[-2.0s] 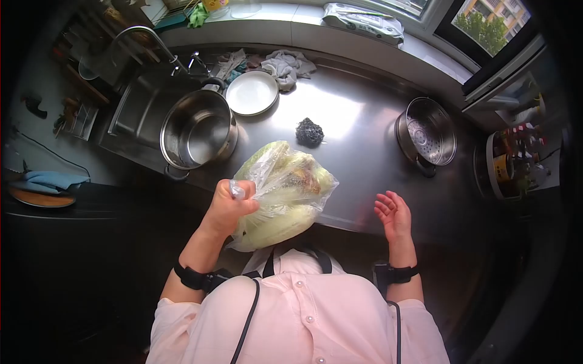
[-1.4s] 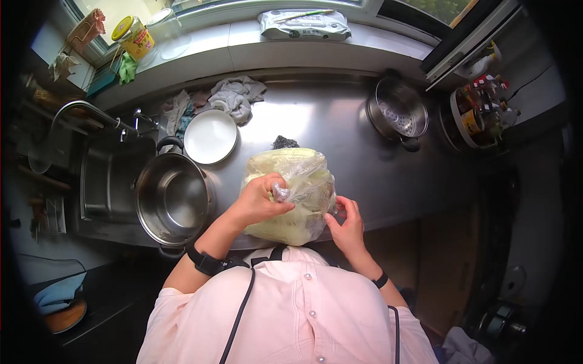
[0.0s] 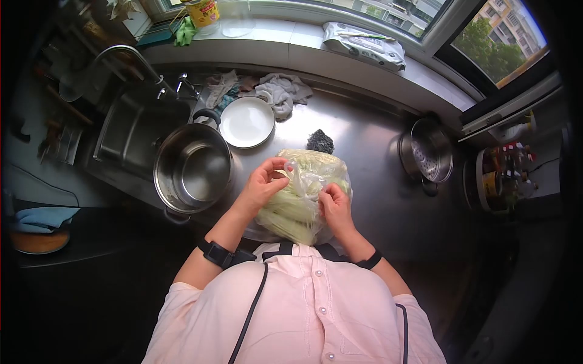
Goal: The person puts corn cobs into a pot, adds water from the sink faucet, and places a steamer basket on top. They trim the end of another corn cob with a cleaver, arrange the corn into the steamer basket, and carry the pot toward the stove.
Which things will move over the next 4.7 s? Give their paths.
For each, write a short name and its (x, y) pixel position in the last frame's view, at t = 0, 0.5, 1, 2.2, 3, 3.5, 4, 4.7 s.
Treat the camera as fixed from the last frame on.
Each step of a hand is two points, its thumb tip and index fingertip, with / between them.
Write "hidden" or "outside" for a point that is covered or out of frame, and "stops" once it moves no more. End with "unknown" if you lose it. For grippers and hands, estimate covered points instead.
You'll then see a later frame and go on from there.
clear plastic bag of corn: (302, 196) (308, 197) (315, 201) (309, 192) stops
corn cob in pale green husk: hidden hidden hidden (286, 219) (208, 197) (192, 155) (201, 146) (195, 162)
left hand: (287, 177)/(289, 167) (293, 194)/(305, 183) (312, 196)/(324, 185) (247, 193)/(249, 177) (171, 214)/(176, 196) (185, 155)/(177, 147) (196, 152)/(190, 138) (187, 181)/(178, 168)
right hand: (319, 192)/(320, 197) (327, 224)/(338, 227) (356, 228)/(366, 233) (303, 254)/(298, 219) (266, 203)/(242, 209) (315, 220)/(303, 213) (321, 225)/(310, 218) (314, 228)/(305, 220)

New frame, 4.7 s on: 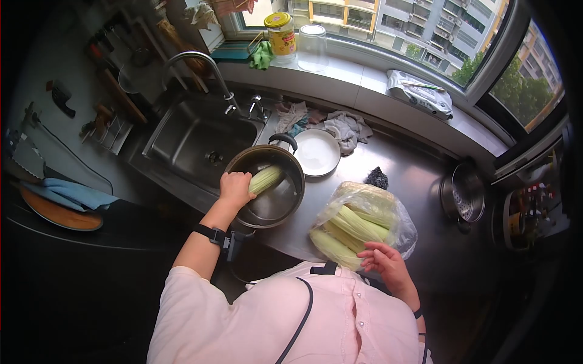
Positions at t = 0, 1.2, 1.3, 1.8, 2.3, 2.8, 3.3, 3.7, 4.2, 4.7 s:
corn cob in pale green husk: (359, 224) (366, 229) (331, 204) (276, 193) (270, 202) stops
corn cob in pale green husk: (343, 237) (343, 237) (343, 237) (343, 237) (343, 237) (345, 236) (347, 235) (259, 175) (275, 184) (274, 185)
left hand: (253, 197)/(246, 183) (347, 247)/(352, 220) (322, 231)/(319, 200) (270, 206)/(261, 195) (315, 215)/(314, 212) (327, 236)/(329, 224) (339, 243)/(342, 223) (252, 193)/(245, 173) (250, 187)/(252, 184) (340, 231)/(344, 227)
right hand: (374, 251)/(366, 244) (394, 234)/(392, 219) (404, 228)/(402, 216) (375, 243)/(373, 237) (365, 243)/(365, 238) (355, 254)/(361, 241) (358, 246)/(362, 229) (344, 230)/(342, 219) (357, 244)/(355, 237) (372, 245)/(372, 234)

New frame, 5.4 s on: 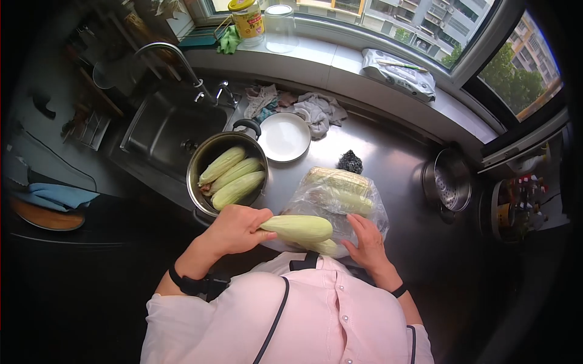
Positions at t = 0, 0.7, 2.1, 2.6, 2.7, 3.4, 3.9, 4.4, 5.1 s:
perforated steel steamer basket: (447, 180) (447, 180) (447, 180) (447, 181) (446, 181) (218, 180) (215, 169) (288, 149) (316, 173)
corn cob in pale green husk: (293, 227) (235, 172) (237, 169) (230, 174) (230, 174) hidden hidden (226, 167) (202, 155)
left hand: (273, 237)/(266, 224) (223, 185)/(218, 176) (233, 179)/(229, 163) (212, 209)/(209, 196) (201, 220)/(197, 209) (167, 156)/(154, 138) (193, 154)/(178, 127) (221, 176)/(218, 159) (194, 165)/(182, 141)
right hand: (344, 242)/(350, 219) (335, 242)/(333, 231) (362, 233)/(364, 225) (454, 208)/(447, 213) (448, 211)/(445, 211) (276, 199)/(271, 201) (255, 200)/(254, 201) (324, 212)/(319, 212) (349, 239)/(345, 241)

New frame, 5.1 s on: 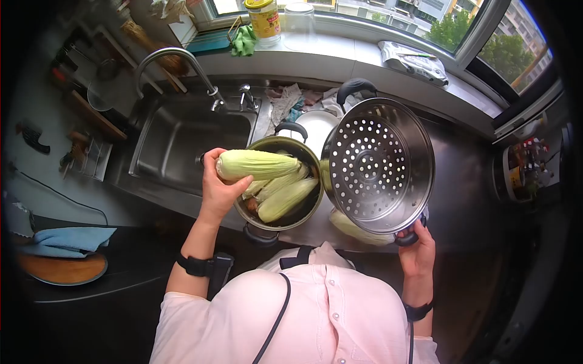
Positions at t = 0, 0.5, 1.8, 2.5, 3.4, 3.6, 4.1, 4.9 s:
steel pot with black handles: (278, 184) (278, 184) (278, 184) (278, 184) (278, 184) (278, 184) (277, 184) (199, 164)
perforated steel steamer basket: (378, 166) (359, 169) (268, 181) (273, 179) (269, 178) (276, 179) (359, 129) (335, 129)
corn cob in pale green husk: (258, 165) (279, 182) hidden hidden hidden hidden (211, 165) (211, 165)
left hand: (249, 178)/(229, 152) (262, 201)/(258, 184) (240, 178)/(228, 152) (258, 191)/(276, 178) (227, 200)/(215, 189) (239, 200)/(232, 195) (263, 213)/(271, 218) (199, 207)/(194, 207)
right hand: (418, 219)/(416, 222) (406, 218)/(405, 221) (318, 213)/(310, 214) (345, 223)/(344, 224) (364, 225)/(356, 220) (324, 215)/(316, 215) (384, 197)/(379, 179) (346, 168)/(348, 160)

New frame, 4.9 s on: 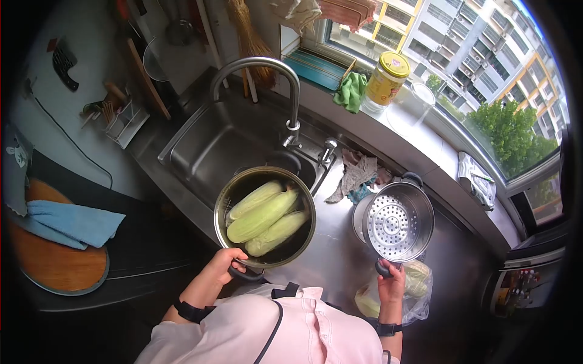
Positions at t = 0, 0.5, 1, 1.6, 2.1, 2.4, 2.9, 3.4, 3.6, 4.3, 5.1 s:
steel pot with black handles: (264, 217) (220, 147) (221, 144) (217, 143) (218, 147) (219, 148) (219, 149) (220, 156) (229, 168) (313, 258) (293, 302)
perforated steel steamer basket: (395, 223) (394, 215) (394, 215) (394, 215) (394, 215) (394, 215) (394, 215) (394, 215) (394, 215) (403, 227) (318, 257)
left hand: (244, 255)/(239, 253) (212, 183)/(207, 182) (215, 177)/(212, 178) (212, 175)/(209, 176) (213, 179)/(210, 180) (213, 180)/(212, 182) (213, 182)/(212, 183) (214, 192)/(210, 193) (219, 206)/(216, 207) (288, 285)/(287, 285) (249, 265)/(245, 242)
right hand: (392, 266)/(394, 256) (301, 171)/(304, 147) (292, 158)/(293, 155) (294, 157)/(294, 157) (293, 157)/(294, 157) (294, 157)/(294, 158) (294, 159)/(296, 158) (295, 163)/(299, 156) (304, 221)/(306, 217) (399, 267)/(396, 264) (360, 297)/(351, 288)

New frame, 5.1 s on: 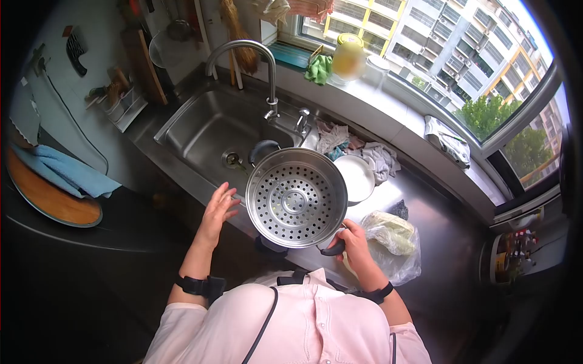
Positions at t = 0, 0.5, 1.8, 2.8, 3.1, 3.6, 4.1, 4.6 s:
corn cob in pale green husk: (392, 241) (392, 241) (385, 252) (282, 189) (295, 202) stops
corn cob in pale green husk: (362, 269) (362, 269) (362, 269) (362, 269) (362, 269) (356, 272) (381, 257) (389, 249)
left hand: (232, 198)/(230, 186) (252, 184)/(262, 152) (348, 259)/(354, 243) (266, 236)/(244, 199) (274, 238)/(263, 200) (288, 244)/(298, 243) (287, 245)/(296, 244) (374, 272)/(387, 260)
right hand: (340, 234)/(331, 227) (328, 244)/(320, 235) (395, 257)/(393, 247) (292, 186)/(285, 169) (378, 259)/(377, 254) (361, 282)/(367, 273) (385, 270)/(392, 256) (387, 265)/(394, 258)

